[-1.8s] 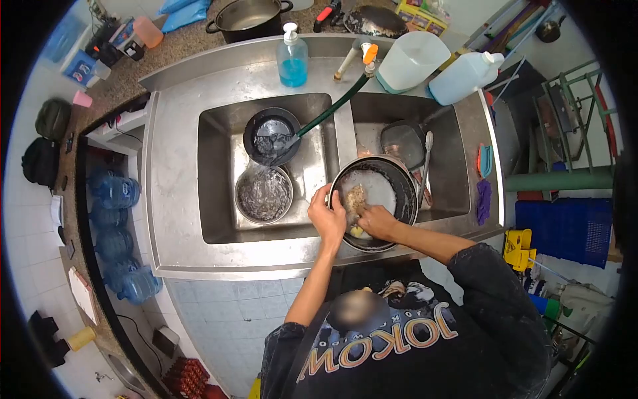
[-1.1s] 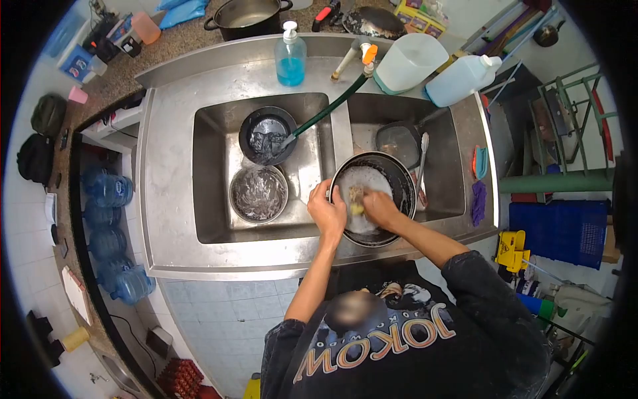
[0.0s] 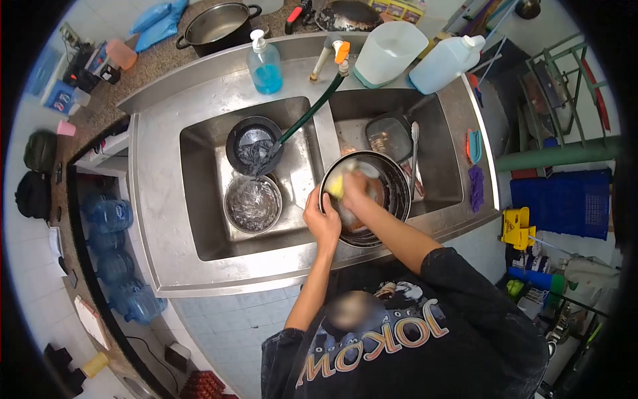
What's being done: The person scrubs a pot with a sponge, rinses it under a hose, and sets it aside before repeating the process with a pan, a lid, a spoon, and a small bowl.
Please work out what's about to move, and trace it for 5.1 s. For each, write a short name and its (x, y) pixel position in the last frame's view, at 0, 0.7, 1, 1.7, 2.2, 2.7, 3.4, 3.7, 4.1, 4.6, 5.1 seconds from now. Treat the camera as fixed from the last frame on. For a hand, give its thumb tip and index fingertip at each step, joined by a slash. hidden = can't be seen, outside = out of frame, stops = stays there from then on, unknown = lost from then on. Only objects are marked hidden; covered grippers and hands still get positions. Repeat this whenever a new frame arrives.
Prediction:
metal pot with dark stained interior: (366, 199) (373, 197) (370, 195) (358, 198) (358, 206) (356, 208) (352, 205) (361, 203) (349, 193) (352, 177) (307, 185)
yellow sponge: (336, 186) (342, 175) (345, 170) (322, 215) (331, 184) (328, 180) (337, 173) (341, 170) (335, 222) (340, 221) (347, 219)
left hand: (325, 196)/(323, 186) (333, 188)/(330, 180) (333, 203)/(326, 197) (312, 203)/(311, 202) (312, 198)/(311, 190) (311, 199)/(310, 192) (306, 199)/(307, 192) (315, 209)/(312, 201) (304, 207)/(298, 197) (339, 211)/(342, 191) (278, 217)/(258, 194)
right hand: (343, 168)/(339, 170) (346, 230)/(346, 230) (344, 168)/(340, 168) (320, 216)/(322, 223) (333, 179)/(335, 179) (339, 170)/(339, 169) (358, 239)/(356, 232) (345, 166)/(344, 163) (335, 226)/(329, 219) (330, 222)/(320, 212) (356, 219)/(338, 215)

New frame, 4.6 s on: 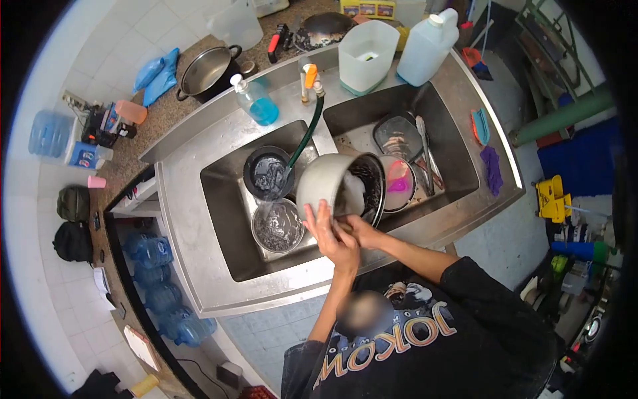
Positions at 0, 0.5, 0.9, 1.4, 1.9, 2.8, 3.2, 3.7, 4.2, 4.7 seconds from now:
metal pot with dark stained interior: (340, 192) (310, 204) (276, 216) (350, 213) (358, 219) (356, 220) (364, 213) (363, 212) stops
yellow sponge: (344, 232) (344, 231) (318, 208) (345, 232) (364, 249) (363, 221) (362, 208) (360, 51) stops
blue and orange scrub brush: (480, 127) (480, 127) (480, 127) (480, 127) (480, 127) (480, 127) (480, 127) (480, 127) (477, 121) (344, 204)
left hand: (335, 225)/(332, 206) (288, 236)/(268, 219) (258, 249)/(238, 232) (323, 242)/(308, 217) (330, 242)/(313, 220) (330, 244)/(313, 226) (331, 226)/(314, 216) (372, 216)/(368, 206) (321, 213)/(314, 212) (319, 213)/(317, 215)
right hand: (333, 235)/(325, 227) (354, 229)/(336, 228) (327, 206)/(315, 193) (326, 218)/(319, 210) (340, 228)/(346, 207) (354, 248)/(354, 238) (374, 185)/(361, 175) (436, 49)/(440, 47) (474, 131)/(484, 129) (359, 212)/(347, 189)

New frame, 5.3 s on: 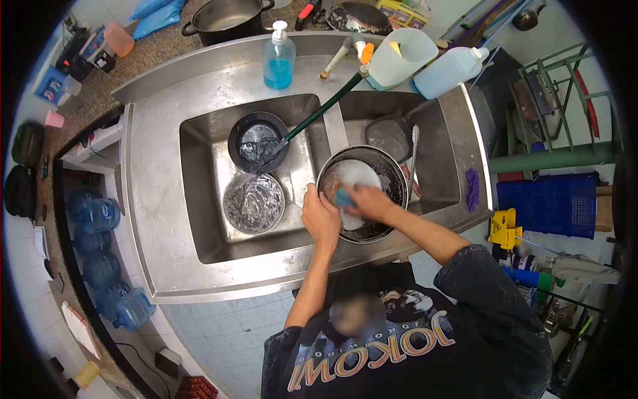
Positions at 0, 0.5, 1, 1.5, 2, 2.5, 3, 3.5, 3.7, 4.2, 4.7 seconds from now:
metal pot with dark stained interior: (363, 194) (364, 194) (374, 191) (378, 187) (385, 190) (387, 191) (384, 192) (383, 191) (387, 192) (379, 183) (381, 187)
blue and orange scrub brush: (344, 198) (346, 207) (351, 196) (354, 192) (355, 197) (386, 194) (351, 189) (380, 207) (351, 194) (365, 164) (367, 168)
left hand: (321, 193)/(318, 191) (323, 194)/(320, 192) (334, 199)/(331, 192) (346, 205)/(336, 195) (350, 206)/(344, 202) (354, 205)/(352, 203) (346, 202)/(341, 193) (351, 204)/(348, 201) (348, 201)/(344, 193) (347, 203)/(342, 194) (350, 197)/(346, 190)
right hand: (349, 205)/(343, 181) (347, 219)/(335, 202) (353, 198)/(346, 180) (348, 205)/(350, 189) (353, 205)/(353, 187) (377, 189)/(393, 183) (353, 198)/(350, 179) (378, 195)/(392, 187) (355, 202)/(365, 189) (358, 178)/(368, 162) (365, 181)/(372, 164)

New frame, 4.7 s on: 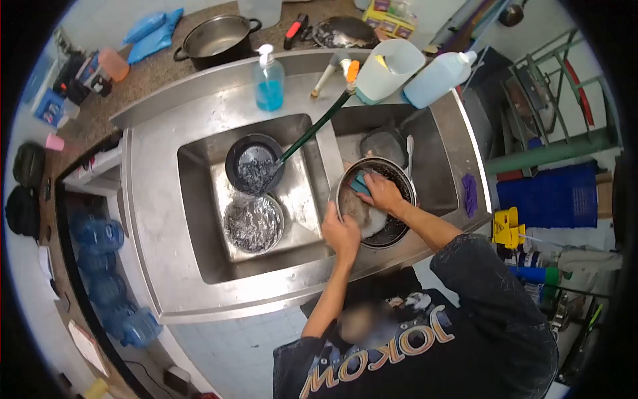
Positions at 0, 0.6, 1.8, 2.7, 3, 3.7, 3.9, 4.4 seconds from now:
metal pot with dark stained interior: (375, 202) (273, 211) (136, 184) (201, 196) (207, 200) (247, 230) (245, 222) (246, 229)
blue and orange scrub brush: (362, 184) (372, 196) (365, 212) (385, 213) (382, 213) (381, 218) (379, 221) (400, 190)
left hand: (345, 214)/(341, 208) (252, 245)/(239, 228) (181, 325)/(198, 367) (199, 269)/(165, 264) (200, 268)/(174, 268) (244, 259)/(240, 262) (242, 242)/(225, 249) (291, 185)/(277, 182)
right hand: (360, 197)/(366, 179) (365, 193)/(372, 181) (362, 204)/(367, 200) (387, 207)/(386, 209) (384, 205)/(383, 200) (381, 210)/(381, 207) (379, 212)/(381, 208) (397, 184)/(402, 176)

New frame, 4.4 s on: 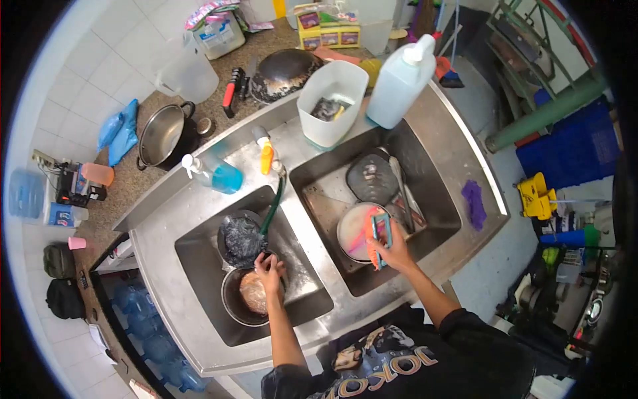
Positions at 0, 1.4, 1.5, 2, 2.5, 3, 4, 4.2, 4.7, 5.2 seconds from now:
yellow sponge: (336, 112) (336, 112) (336, 112) (336, 112) (336, 112) (336, 112) (336, 112) (336, 112) (336, 112) (327, 99)
blue and orange scrub brush: (380, 239) (267, 146) stops
square grill pan: (373, 178) (372, 177) (374, 181) (376, 187) (377, 176) (383, 171) (293, 245) (254, 274) (244, 290) (253, 283)
green hose: (273, 206) (274, 210) (275, 209) (284, 209) (284, 210) (286, 210) (274, 206) stops
metal tongs: (403, 191) (403, 191) (403, 191) (419, 196) (391, 194) stops
left hand: (273, 257)/(263, 254) (255, 240)/(265, 241) (256, 241)/(267, 240) (259, 247)/(273, 246) (274, 249)/(283, 251) (275, 250)/(285, 252) (277, 308)/(287, 302) (290, 325)/(311, 314) (282, 335)/(281, 338) (278, 333)/(283, 342)
right hand: (369, 240)/(377, 226) (379, 193)/(385, 192) (389, 199)/(399, 195) (402, 210)/(410, 199) (407, 199)/(409, 198) (411, 206)/(413, 207) (347, 314)/(348, 306) (296, 329)/(296, 329) (295, 280)/(300, 276) (335, 117)/(338, 115)

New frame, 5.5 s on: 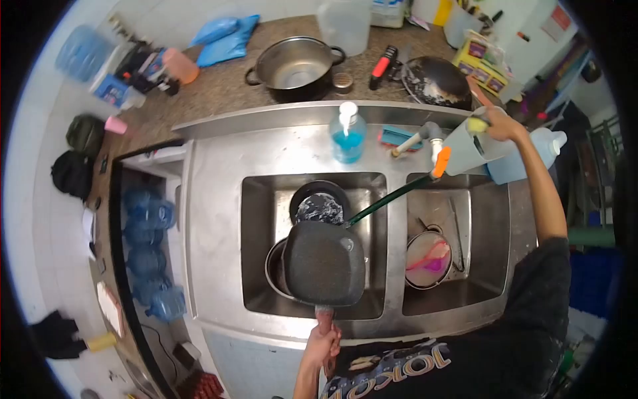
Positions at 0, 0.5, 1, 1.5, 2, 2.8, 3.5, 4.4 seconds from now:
yellow sponge: (477, 126) (330, 276) (320, 263) (301, 252) (323, 290) (494, 171) (486, 149) (486, 149)
square grill pan: (324, 264) (331, 275) (324, 257) (347, 277) (335, 282) (303, 258) stops
green hose: (389, 198) (389, 198) (389, 198) (389, 198) (389, 198) (389, 198) (390, 192) (395, 209)
left hand: (336, 334)/(337, 331) (347, 334)/(343, 341) (327, 336)/(322, 332) (326, 348)/(326, 342) (327, 345)/(326, 340) (312, 320)/(307, 317) (308, 312)/(307, 309) (320, 312)/(318, 309)
right hand: (484, 132)/(479, 122) (336, 287)/(339, 265) (327, 273)/(325, 250) (308, 260)/(313, 248) (334, 288)/(321, 285) (503, 182)/(515, 166) (361, 206)/(364, 206) (369, 230)/(368, 230)

